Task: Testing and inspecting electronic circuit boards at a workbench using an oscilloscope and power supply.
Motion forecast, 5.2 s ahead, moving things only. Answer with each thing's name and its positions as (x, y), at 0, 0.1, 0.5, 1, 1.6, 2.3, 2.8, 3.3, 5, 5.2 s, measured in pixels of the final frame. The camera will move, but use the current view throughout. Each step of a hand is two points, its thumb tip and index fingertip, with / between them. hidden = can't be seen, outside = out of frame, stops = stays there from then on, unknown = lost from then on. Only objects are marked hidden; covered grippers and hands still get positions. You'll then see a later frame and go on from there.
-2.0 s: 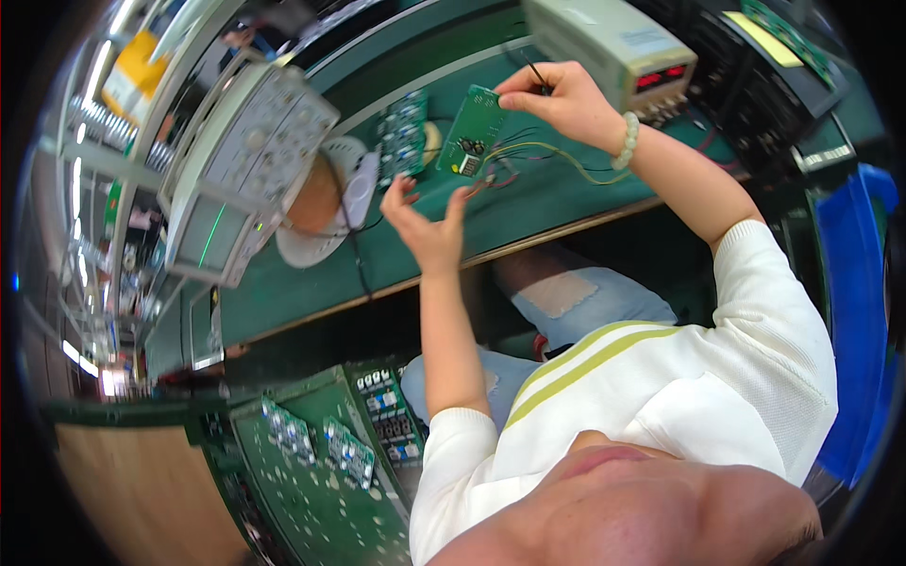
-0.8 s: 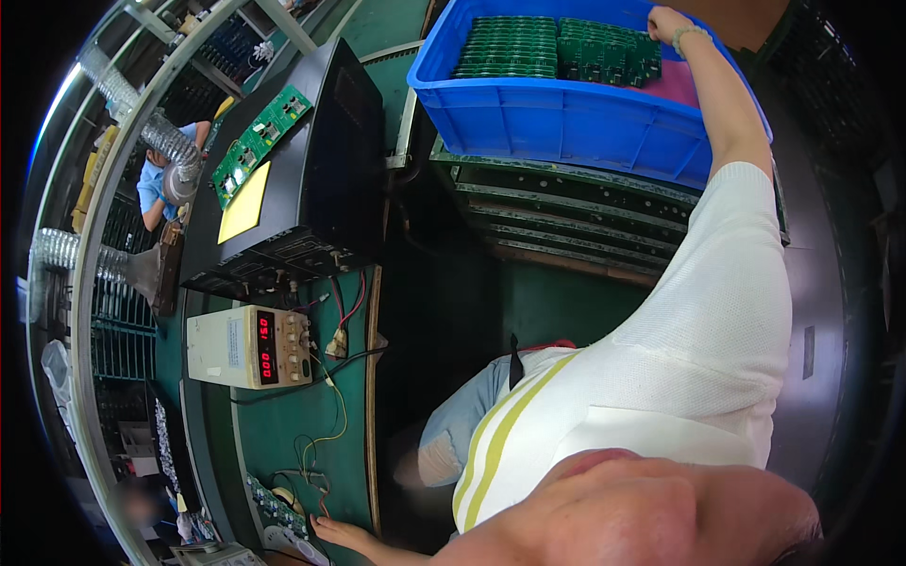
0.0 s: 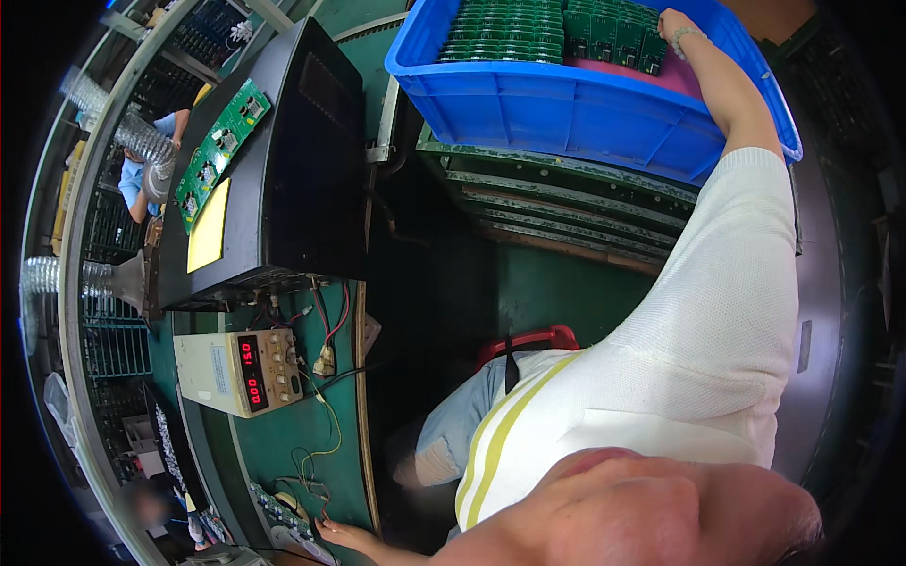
medium square green circuit board: hidden hidden hidden hidden hidden outside outside outside (354, 555) (349, 550)
small narrow green circuit board: hidden hidden hidden hidden hidden hidden outside outside outside (358, 564)
test wires with white plug: (321, 505) (321, 505) (321, 505) (321, 505) (321, 505) (321, 505) (321, 505) (321, 505) (321, 505) (343, 519)
left hand: (326, 524)/(318, 522) (326, 528)/(318, 526) (328, 526)/(317, 524) (330, 539)/(315, 536) outside outside outside outside (356, 558)/(358, 557) (350, 553)/(357, 564)
right hand: (660, 22)/(663, 30) (658, 40)/(659, 41) (660, 31)/(660, 23) outside (336, 500)/(338, 500) (373, 544)/(371, 543) (363, 535)/(362, 536) (372, 539)/(371, 542) (327, 506)/(318, 508) (345, 508)/(333, 506)

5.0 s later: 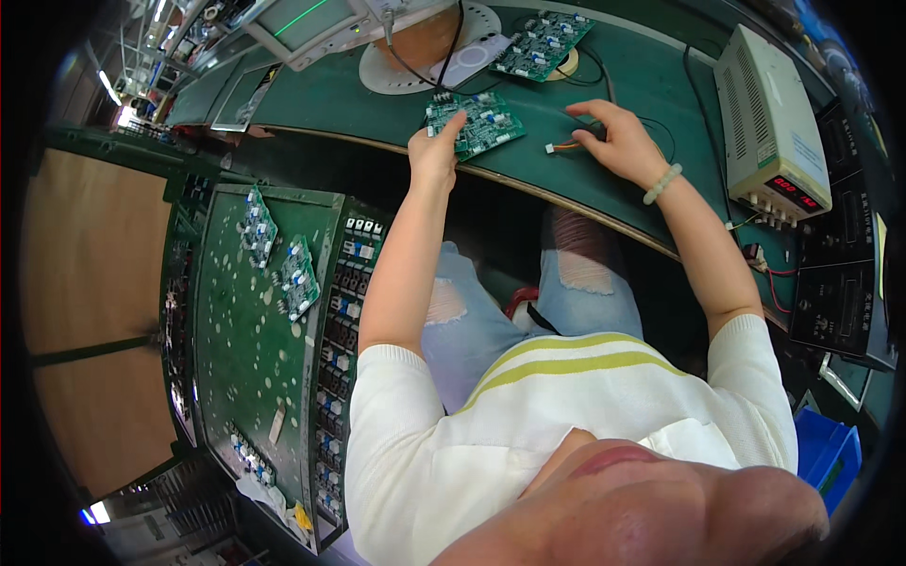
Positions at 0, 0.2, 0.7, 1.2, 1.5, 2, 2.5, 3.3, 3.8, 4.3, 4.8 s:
small narrow green circuit board: (443, 115) (450, 111) (393, 109) (408, 115) stops
large green circuit board panel with displays: (256, 226) (256, 226) (256, 226) (256, 226) (266, 215) (310, 193) (578, 114) (584, 145) (578, 130) (592, 142) (599, 143)
test wires with white plug: (553, 147) (556, 138) (557, 132) (566, 131) (562, 134) (572, 128) (600, 93) (594, 95) (607, 87) (615, 92) (613, 98)
black oscilloscope probe: hidden hidden hidden (620, 90) (620, 90) (620, 90) (620, 114) (620, 120) (639, 128) (633, 134) (633, 139)
left hand: (467, 116)/(460, 114) (474, 108)/(441, 104) (420, 100)/(387, 102) (335, 113)/(294, 124) (293, 198)/(260, 217) (341, 239)/(262, 182) (560, 172)/(558, 87) (585, 129)/(582, 82) (577, 123)/(563, 57) (597, 137)/(597, 89) (608, 142)/(597, 94)
right hand: (581, 125)/(575, 109) (572, 149)/(573, 130) (582, 141)/(580, 133) (584, 137)/(580, 126) (584, 137)/(577, 126) (588, 134)/(582, 124) (603, 107)/(603, 99) (598, 112)/(595, 104) (615, 108)/(611, 96) (624, 114)/(626, 108) (619, 121)/(624, 114)

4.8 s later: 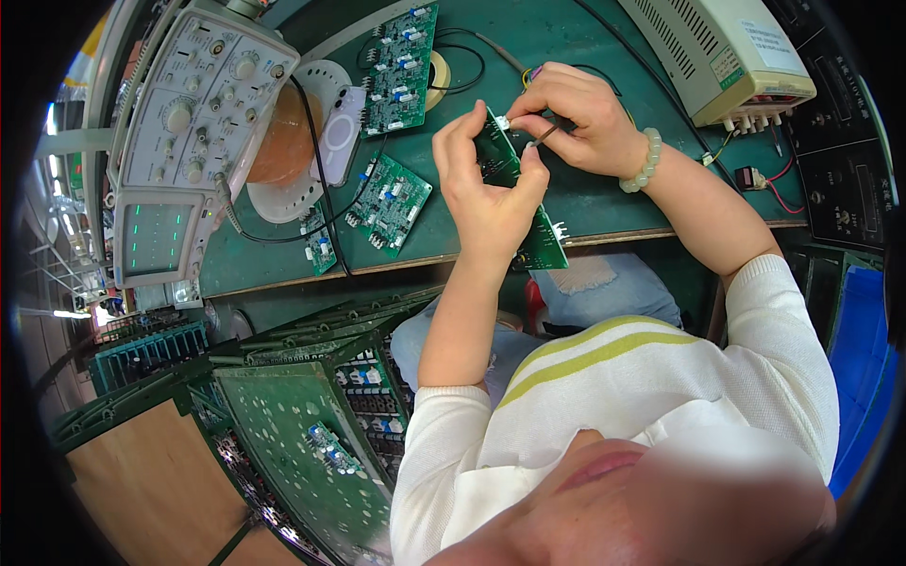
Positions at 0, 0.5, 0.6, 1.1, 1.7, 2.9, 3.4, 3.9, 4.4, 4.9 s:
large green circuit board panel with displays: (520, 190) (517, 171) (519, 170) (500, 172) (496, 179) stops
test wires with white plug: (504, 122) (518, 89) (520, 89) (515, 86) stops
black oscilloscope probe: (552, 129) (553, 91) (554, 90) (551, 95) stops
left hand: (528, 158)/(482, 111) (528, 164)/(439, 141) (526, 169)/(443, 148) (481, 153)/(438, 134) (475, 149)/(463, 139) (476, 147)/(444, 128) stops
right hand: (527, 126)/(527, 116) (536, 96)/(528, 88) (537, 94)/(529, 86) (534, 100)/(526, 91) (528, 104)/(519, 94) (525, 96)/(513, 86) (526, 98)/(516, 87) (533, 99)/(518, 88) (535, 100)/(520, 89) (532, 92)/(518, 85)

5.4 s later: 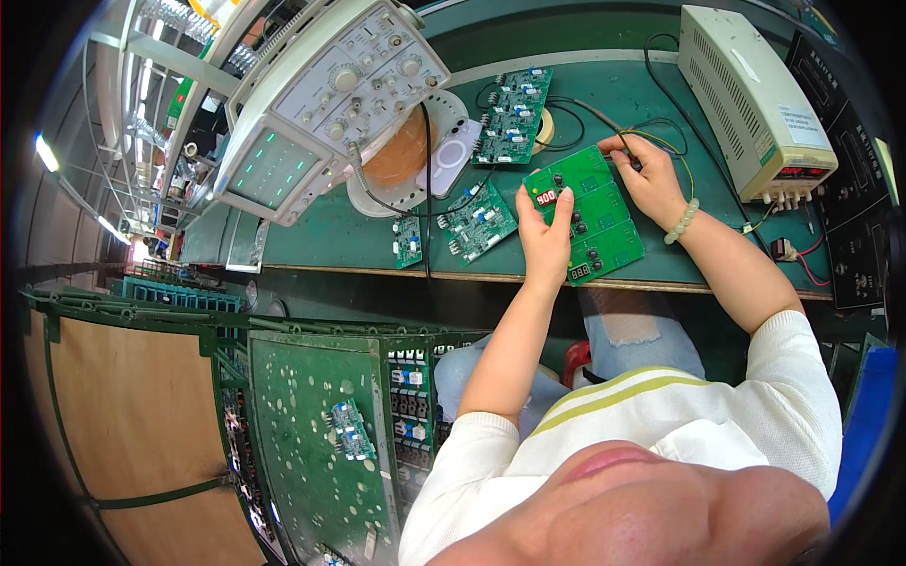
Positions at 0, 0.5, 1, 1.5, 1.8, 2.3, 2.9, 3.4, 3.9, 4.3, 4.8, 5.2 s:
black oscilloscope probe: (633, 160) (634, 158) (632, 163) (633, 159) (602, 159) (603, 156) (608, 160) (614, 148) (636, 131) stops
left hand: (570, 192)/(546, 173) (570, 192)/(544, 173) (573, 192)/(546, 170) (584, 197)/(543, 170) (597, 207)/(539, 169) (596, 207)/(537, 166) (597, 207)/(538, 165) (595, 203)/(537, 174) (583, 202)/(528, 176) stops
right hand: (616, 153)/(606, 146) (612, 152)/(606, 145) (611, 159)/(605, 148) (608, 153)/(601, 138) (566, 177)/(580, 149) (569, 180)/(583, 153) (573, 180)/(585, 153) (599, 156)/(595, 130) (585, 173)/(577, 161) (587, 176)/(594, 170) stops

